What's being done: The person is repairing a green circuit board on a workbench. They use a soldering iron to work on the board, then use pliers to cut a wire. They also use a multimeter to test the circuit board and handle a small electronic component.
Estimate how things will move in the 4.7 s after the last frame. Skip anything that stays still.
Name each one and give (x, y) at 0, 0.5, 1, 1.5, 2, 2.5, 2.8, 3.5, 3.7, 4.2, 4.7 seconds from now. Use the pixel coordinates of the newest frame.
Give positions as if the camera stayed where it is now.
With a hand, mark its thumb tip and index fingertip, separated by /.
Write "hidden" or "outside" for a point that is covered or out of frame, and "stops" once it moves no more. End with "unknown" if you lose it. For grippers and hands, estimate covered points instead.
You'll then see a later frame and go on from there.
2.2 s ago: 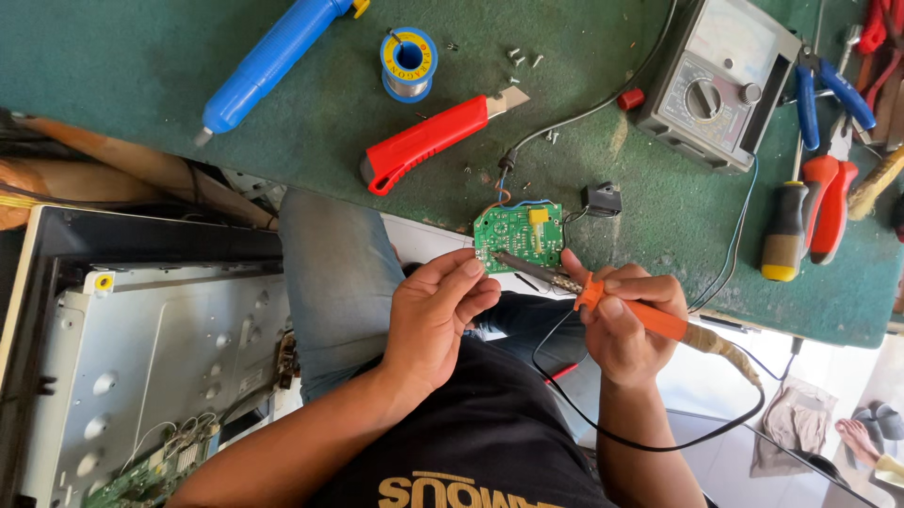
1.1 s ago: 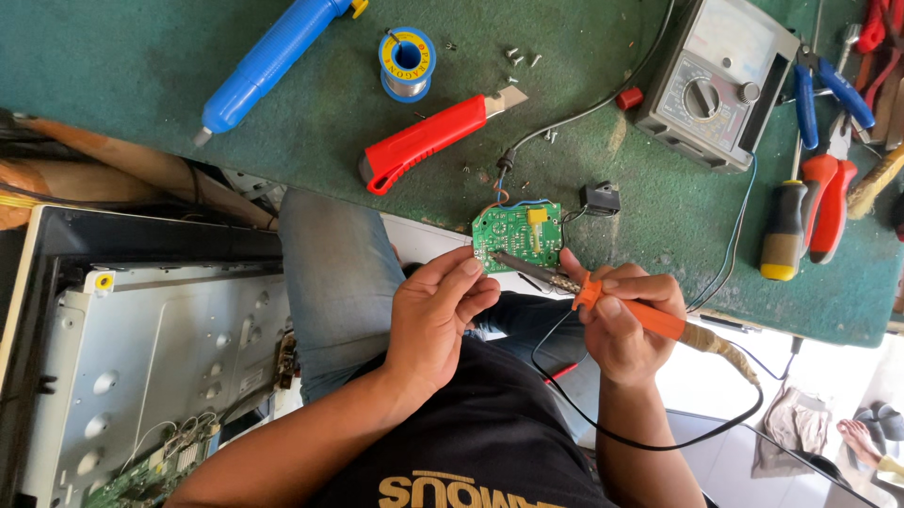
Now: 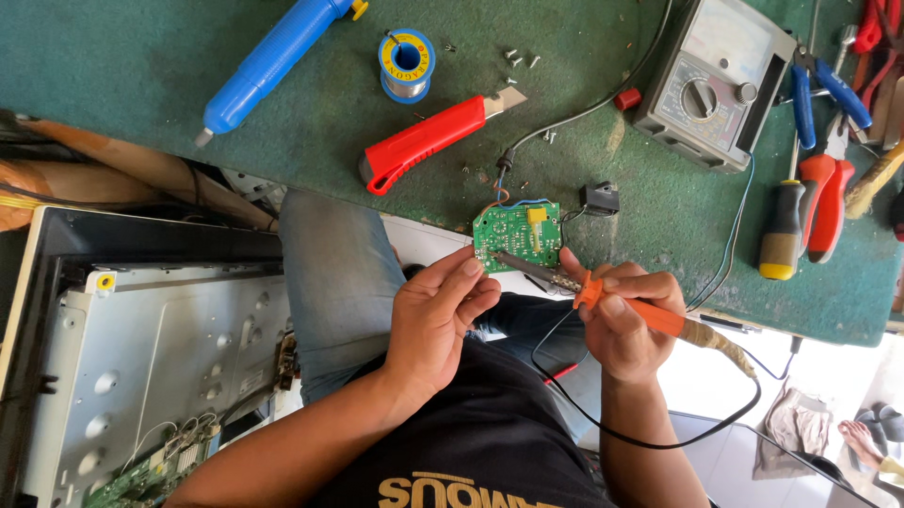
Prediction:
right hand: (607, 299)/(612, 291) (604, 304)/(612, 295) (602, 303)/(610, 295) (603, 306)/(612, 298) stops

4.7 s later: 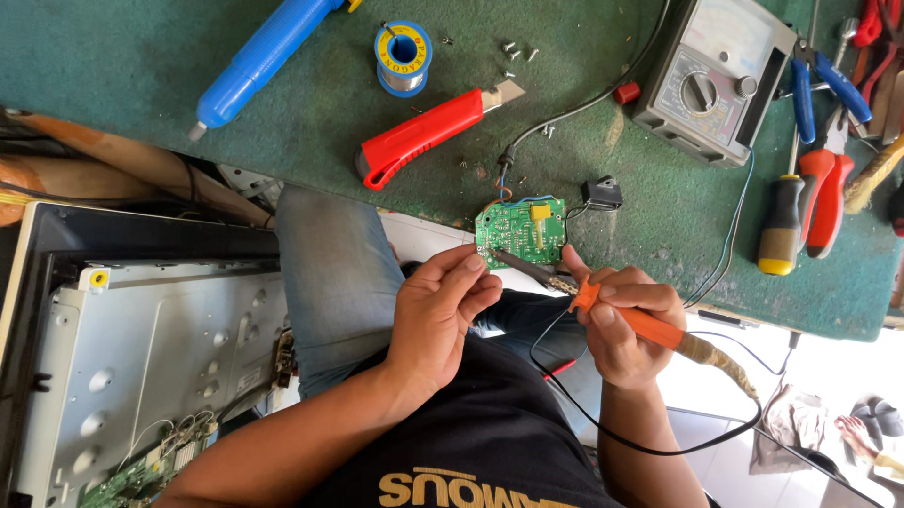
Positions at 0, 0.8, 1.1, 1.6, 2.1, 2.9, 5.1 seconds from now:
green circuit board: (520, 231) (520, 231) (520, 230) (519, 231) (518, 232) (517, 231) (472, 239)
orange soldering iron: (626, 315) (623, 316) (623, 316) (622, 316) (622, 317) (622, 318) outside
left hand: (477, 261)/(478, 247) (476, 262)/(477, 249) (477, 261)/(477, 248) (478, 262)/(479, 247) (478, 262)/(479, 249) (477, 262)/(477, 251) (442, 284)/(442, 262)
right hand: (598, 307)/(609, 299) (594, 308)/(604, 300) (594, 310)/(603, 298) (594, 310)/(604, 301) (594, 312)/(602, 300) (594, 312)/(605, 301) (838, 52)/(852, 44)

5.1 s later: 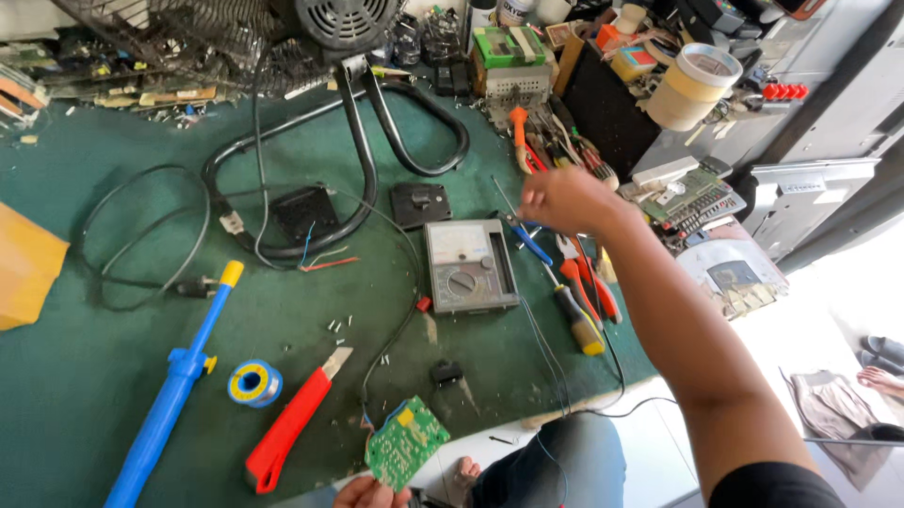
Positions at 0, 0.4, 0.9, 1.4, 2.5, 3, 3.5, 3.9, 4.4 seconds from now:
green circuit board: (405, 443) (417, 432) (420, 430) stops
blue-handled cutting pliers: (528, 237) (518, 221) (451, 455) (436, 477) (425, 480) (426, 478) (427, 480) (427, 480) (437, 478)
left hand: (402, 503)/(389, 483) (400, 480)/(389, 468) (409, 479)/(395, 469) (411, 480)/(398, 470) (415, 479)/(412, 462) stops
right hand: (518, 211)/(526, 200) (520, 233)/(518, 205) (459, 462)/(451, 426) (438, 490)/(426, 467) (428, 490)/(416, 470) (429, 491)/(417, 469) (431, 490)/(419, 470) (431, 495)/(421, 472) (439, 491)/(426, 468)

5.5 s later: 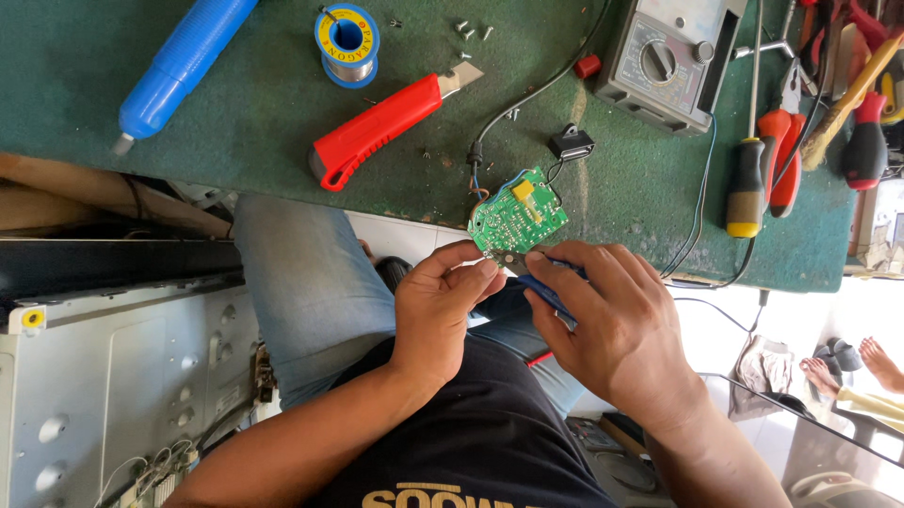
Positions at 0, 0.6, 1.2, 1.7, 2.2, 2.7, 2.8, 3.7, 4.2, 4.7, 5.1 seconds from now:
green circuit board: (517, 213) (515, 214) (515, 214) (508, 215) (513, 215) (511, 212) (510, 211) (531, 146) (537, 151) stops
blue-handled cutting pliers: (538, 275) (535, 275) (639, 192) (645, 185) stops
tiny electronic component: hidden hidden hidden hidden hidden hidden hidden (471, 256) (535, 308) (511, 346) (498, 360)
left hand: (490, 267)/(485, 250) (491, 268)/(483, 251) (489, 263)/(489, 244) (479, 260)/(482, 248) (490, 258)/(500, 250) (498, 255)/(508, 246) (497, 253)/(508, 243) (463, 259)/(464, 247) (519, 309)/(527, 302) (469, 380)/(479, 376) (491, 367)/(501, 355)
right hand: (530, 287)/(531, 261) (531, 287)/(527, 268) (623, 199)/(638, 171) (515, 253)/(510, 252) (527, 255)/(522, 250) (531, 253)/(524, 249) (530, 253)/(523, 249) (562, 204)/(556, 193) (542, 309)/(541, 308) (523, 349)/(518, 354) (508, 350)/(499, 353)

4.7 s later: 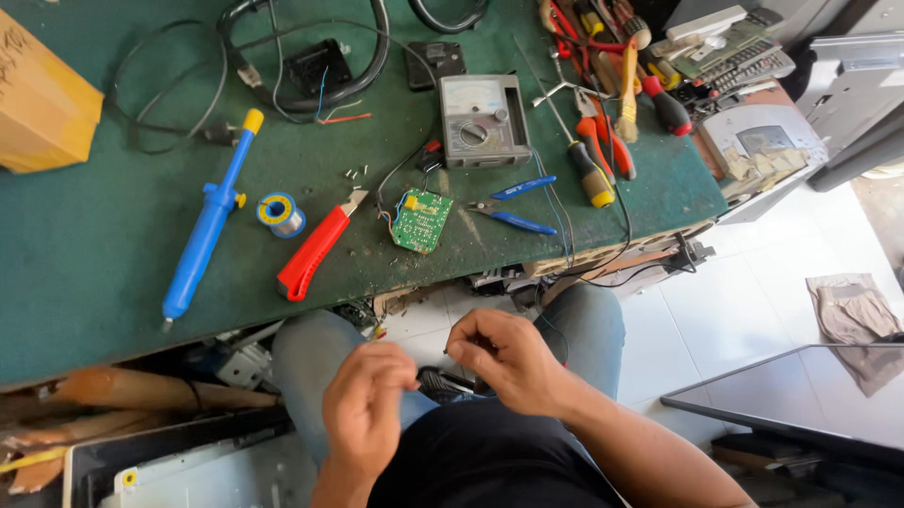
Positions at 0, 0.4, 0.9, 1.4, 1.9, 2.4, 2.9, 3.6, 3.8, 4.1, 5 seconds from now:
red multimeter probe: (545, 378) (545, 378) (545, 378) (561, 376) (574, 375) (719, 285) (472, 331) (445, 317) (437, 313) (462, 319) (490, 313)
black multimeter probe: hidden hidden hidden hidden hidden hidden (447, 339) (460, 338) stops
left hand: (404, 374)/(416, 372) (437, 370)/(441, 359) (463, 341)/(464, 347) (490, 337)/(487, 345) (492, 342)/(494, 345) (463, 347)/(466, 351) (396, 289)/(405, 287) (406, 294)/(418, 295) (407, 307)/(416, 307) (404, 296)/(406, 300) (420, 330)/(423, 333)
right hand: (453, 348)/(458, 355) (457, 359)/(458, 367) (529, 298)/(531, 309) (517, 326)/(498, 332) (608, 328)/(605, 327) (676, 302)/(667, 264) (468, 330)/(486, 330) (455, 322)/(443, 315) (457, 348)/(438, 317) (455, 346)/(452, 317) (474, 349)/(472, 346)

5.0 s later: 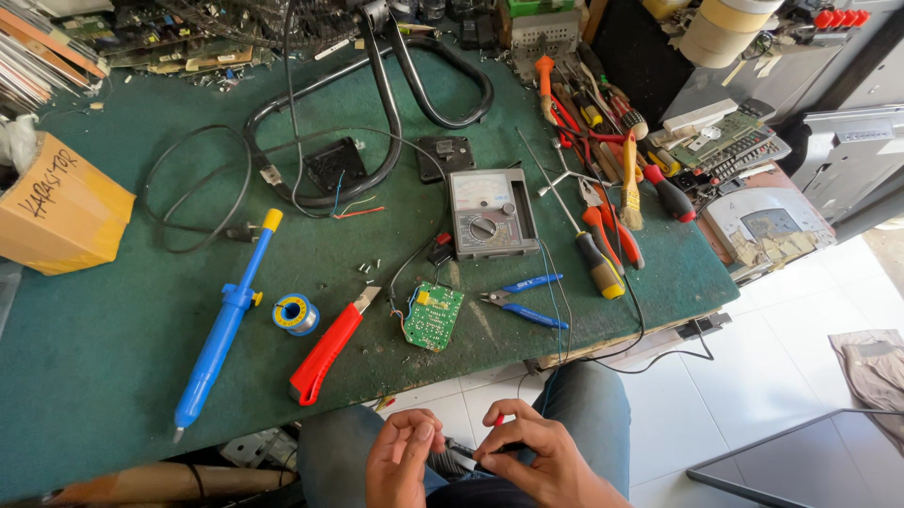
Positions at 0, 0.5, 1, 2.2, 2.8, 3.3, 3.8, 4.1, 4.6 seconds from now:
red multimeter probe: (499, 419) (492, 425) (485, 431) (501, 413) (499, 413) (489, 403) (473, 415) stops
black multimeter probe: (473, 452) (476, 448) (480, 451) (477, 445) (478, 442) (504, 427) (485, 428) stops
left hand: (427, 425)/(431, 427) (432, 425)/(436, 426) (432, 425)/(435, 427) (437, 426)/(441, 427) (443, 428)/(447, 427) (449, 414)/(455, 415) (448, 425)/(452, 427) stops
right hand: (483, 458)/(481, 454) (485, 451)/(485, 439) (483, 467)/(469, 424) (486, 451)/(484, 443) (485, 451)/(483, 442) (481, 442)/(477, 395) (477, 436)/(471, 403) (474, 439)/(472, 402) (473, 438)/(474, 413)

